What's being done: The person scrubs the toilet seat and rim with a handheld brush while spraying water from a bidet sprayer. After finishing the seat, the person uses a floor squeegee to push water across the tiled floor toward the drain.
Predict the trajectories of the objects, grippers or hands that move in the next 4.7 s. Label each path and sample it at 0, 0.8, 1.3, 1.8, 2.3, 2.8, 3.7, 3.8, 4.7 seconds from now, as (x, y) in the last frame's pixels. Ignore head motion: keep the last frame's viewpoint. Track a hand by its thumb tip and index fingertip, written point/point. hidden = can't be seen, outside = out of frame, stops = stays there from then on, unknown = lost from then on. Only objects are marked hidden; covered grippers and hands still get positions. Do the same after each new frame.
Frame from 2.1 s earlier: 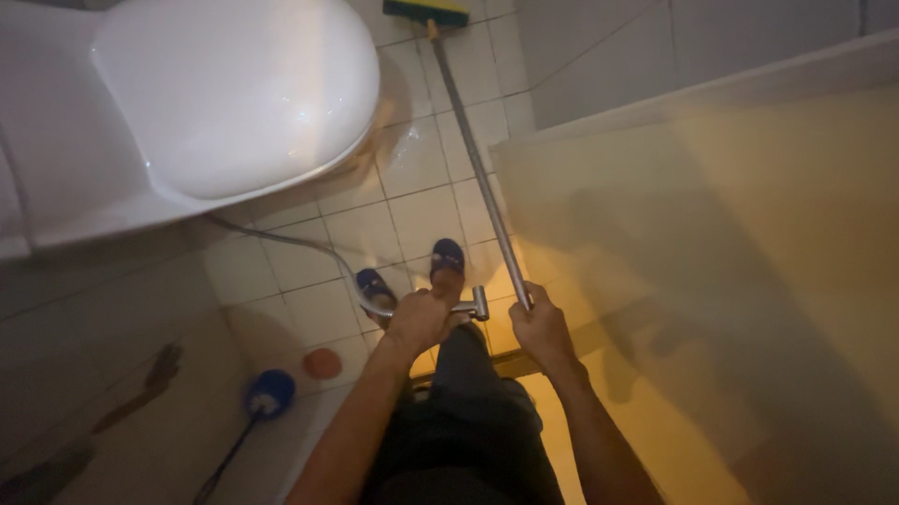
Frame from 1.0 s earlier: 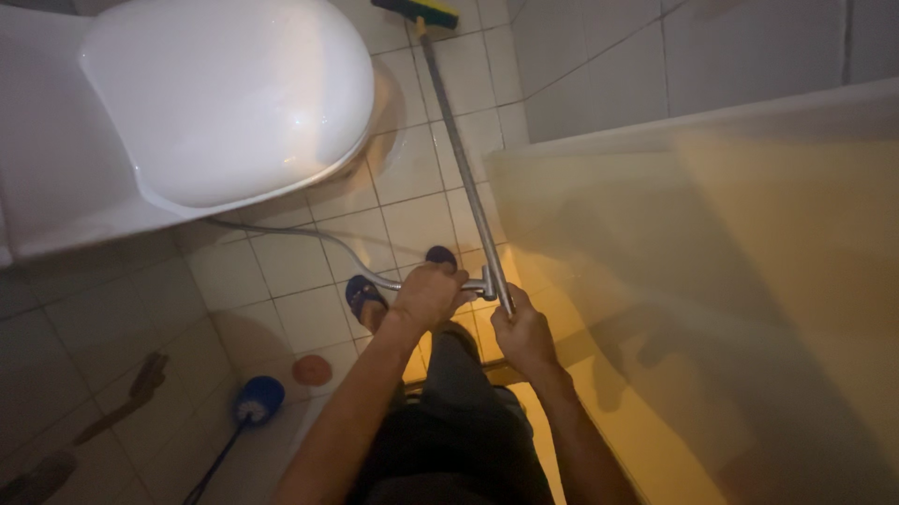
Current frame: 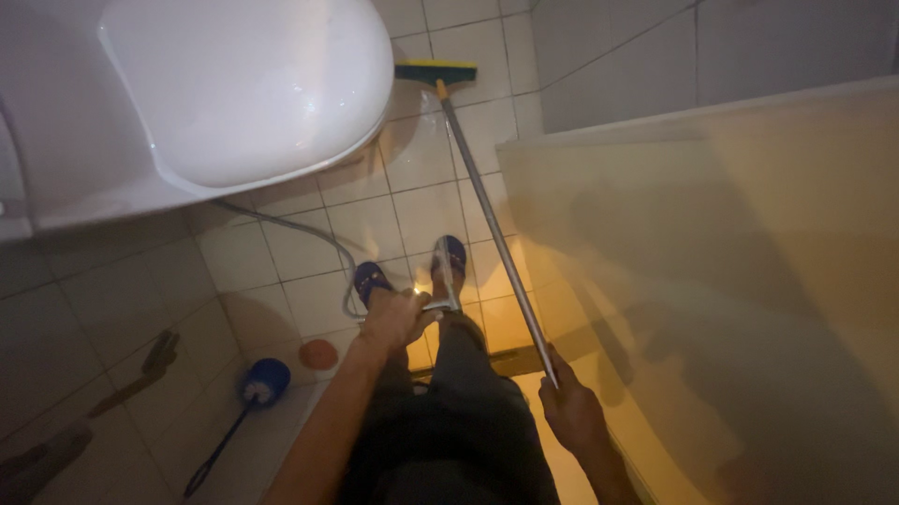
long-handled floor squeegee: (490, 217) (491, 223) (491, 215) (491, 214) (453, 96) (468, 181) (463, 125) (481, 180) (456, 94)
chrome bidet sprayer: (440, 303) (450, 307) (460, 302) (469, 284) (470, 268) (476, 269) (466, 242) (473, 251) (450, 158)
left hand: (443, 315)/(427, 304) (454, 321)/(428, 311) (461, 314)/(449, 298) (468, 298)/(457, 286) (469, 284)/(459, 272) (478, 284)/(469, 272) (471, 258)/(459, 247) (475, 265)/(465, 255) (450, 172)/(443, 163)
right hand: (544, 381)/(553, 344) (544, 393)/(555, 368) (529, 364)/(536, 336) (534, 381)/(544, 347) (497, 221)/(503, 202) (522, 332)/(529, 313) (531, 271)/(540, 244) (549, 336)/(558, 300) (531, 235)/(541, 205)

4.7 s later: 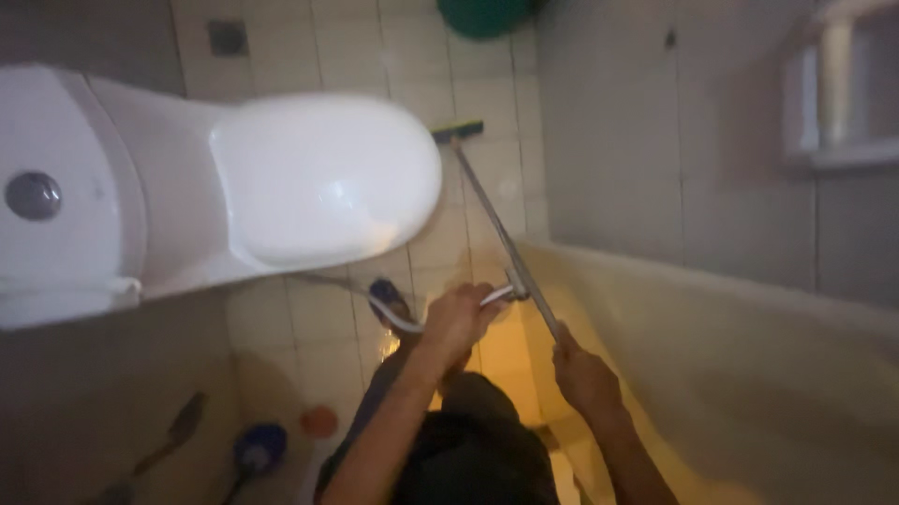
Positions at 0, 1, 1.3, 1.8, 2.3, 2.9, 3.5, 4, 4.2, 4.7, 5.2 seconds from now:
long-handled floor squeegee: (501, 231) (504, 21) (534, 59) outside (520, 71) outside (514, 49) outside (454, 14) (404, 2) outside
chrome bidet sprayer: (503, 292) (476, 125) (482, 85) (486, 68) (487, 68) (488, 55) (506, 47) (474, 45) (450, 38) (409, 26) (378, 31)
left hand: (503, 304)/(496, 294) (483, 133)/(473, 133) (490, 84)/(481, 96) (493, 67)/(484, 75) (497, 66)/(490, 77) (496, 56)/(487, 63) (515, 46)/(504, 47) (482, 42)/(473, 47) (457, 34)/(451, 43) (412, 24)/(411, 44) (383, 28)/(384, 50)
right hand: (557, 347)/(564, 321) (617, 51)/(619, 47) (660, 89)/(668, 89) (531, 1)/(563, 26) (650, 105)/(664, 116) (545, 0)/outside (636, 113)/(640, 108) outside (571, 67)/(570, 54) (528, 3)/(538, 5) outside

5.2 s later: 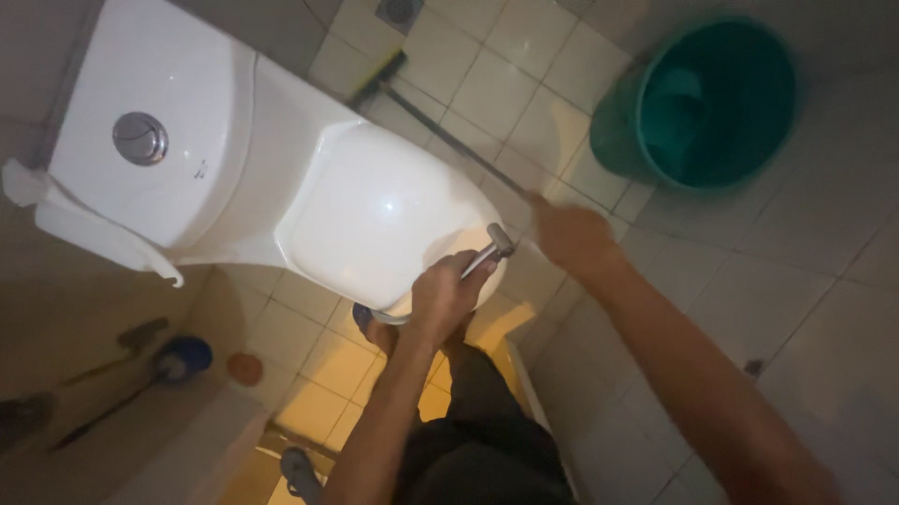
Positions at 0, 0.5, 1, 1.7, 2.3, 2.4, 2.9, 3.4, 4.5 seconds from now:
long-handled floor squeegee: (457, 143) (543, 237) (499, 172) (517, 153) (554, 260) (556, 249) (565, 212) (564, 150) (565, 131)
chrome bidet sprayer: (486, 252) (487, 247) (486, 254) (508, 270) (524, 307) (523, 311) (529, 313) (529, 309) (515, 271)
left hand: (490, 265)/(480, 263) (491, 258)/(482, 256) (491, 262)/(478, 250) (512, 279)/(501, 271) (529, 317)/(522, 305) (528, 322)/(522, 308) (530, 321)/(525, 305) (529, 324)/(520, 309) (517, 284)/(508, 270)
right hand: (546, 225)/(541, 194) (638, 329)/(639, 308) (594, 260)/(591, 232) (584, 262)/(586, 236) (595, 398)/(605, 377) (593, 385)/(604, 364) (596, 316)/(605, 297) (592, 271)/(601, 253) (584, 245)/(594, 228)

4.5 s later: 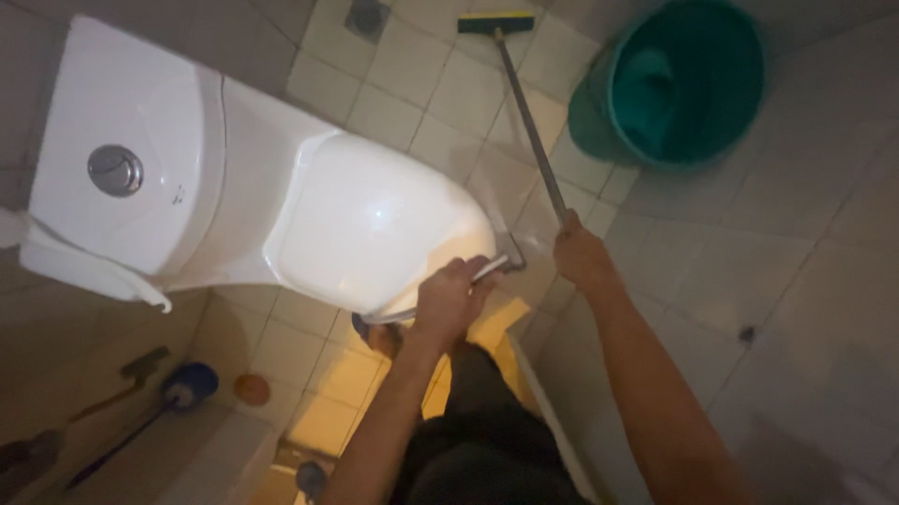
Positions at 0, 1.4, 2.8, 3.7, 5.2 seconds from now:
long-handled floor squeegee: (530, 126) (427, 158) (527, 142) (513, 126) (545, 269)
chrome bidet sprayer: (494, 265) (423, 250) (488, 312) (490, 316) (479, 294)
left hand: (498, 277)/(488, 265) (427, 261)/(418, 258) (488, 326)/(480, 315) (489, 328)/(480, 315) (486, 306)/(476, 291)
right hand: (563, 235)/(571, 217) (526, 209)/(526, 195) (570, 240)/(579, 233) (560, 227)/(569, 212) (639, 376)/(650, 354)

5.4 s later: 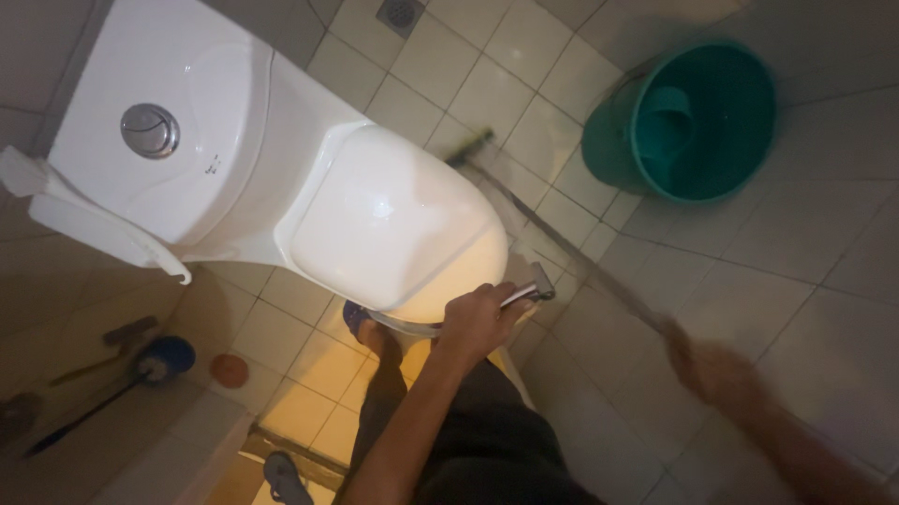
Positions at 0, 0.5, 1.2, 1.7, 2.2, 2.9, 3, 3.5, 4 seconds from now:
long-handled floor squeegee: (566, 245) (427, 136) (553, 222) (405, 125) (518, 194) (515, 138) (509, 143) (505, 252) (507, 307)
chrome bidet sprayer: (523, 293) (485, 284) (482, 243) (450, 248) (477, 249) (511, 269) (510, 275) (502, 322) (485, 334)
left hand: (528, 306)/(514, 295) (489, 298)/(476, 290) (485, 255)/(473, 250) (456, 259)/(442, 256) (481, 260)/(469, 259) (515, 282)/(503, 271) (514, 286)/(502, 276) (503, 335)/(495, 319) (484, 346)/(479, 331)
right hand: (677, 327)/(691, 384) (531, 214)/(526, 182) (668, 311)/(684, 327) (506, 190)/(499, 162) (623, 273)/(637, 314) (566, 244)/(574, 220) (555, 248)/(561, 225) (519, 388)/(529, 365) (510, 434)/(523, 413)

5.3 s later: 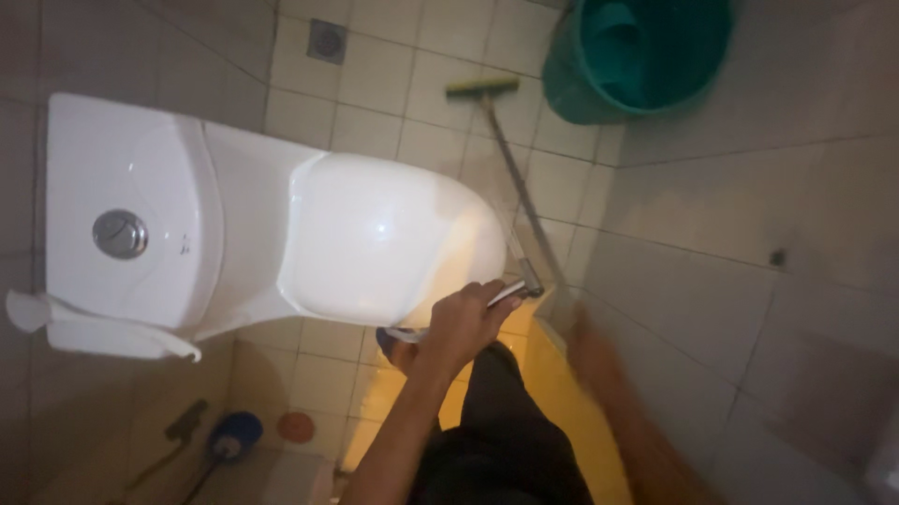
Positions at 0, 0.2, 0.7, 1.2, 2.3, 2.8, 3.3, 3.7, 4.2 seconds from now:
long-handled floor squeegee: (525, 201) (505, 126) (503, 156) (541, 196) (519, 93) (526, 156) (590, 105) (616, 71) outside
chrome bidet sprayer: (513, 289) (504, 284) (502, 258) (534, 242) (524, 260) (518, 278) (582, 231) (634, 177) (613, 156)
left hand: (518, 300)/(505, 286) (510, 295)/(498, 285) (508, 272)/(497, 264) (537, 254)/(525, 242) (525, 276)/(507, 260) (517, 292)/(506, 275) (591, 243)/(575, 228) (649, 181)/(629, 175) (631, 165)/(604, 159)
right hand: (571, 328)/(579, 316) (556, 232)/(564, 216) (591, 260)/(596, 242) (636, 310)/(637, 284) (590, 203)/(590, 173) (608, 259)/(610, 235) (709, 186)/(712, 211) (753, 154)/(746, 138) (704, 39)/(696, 30)

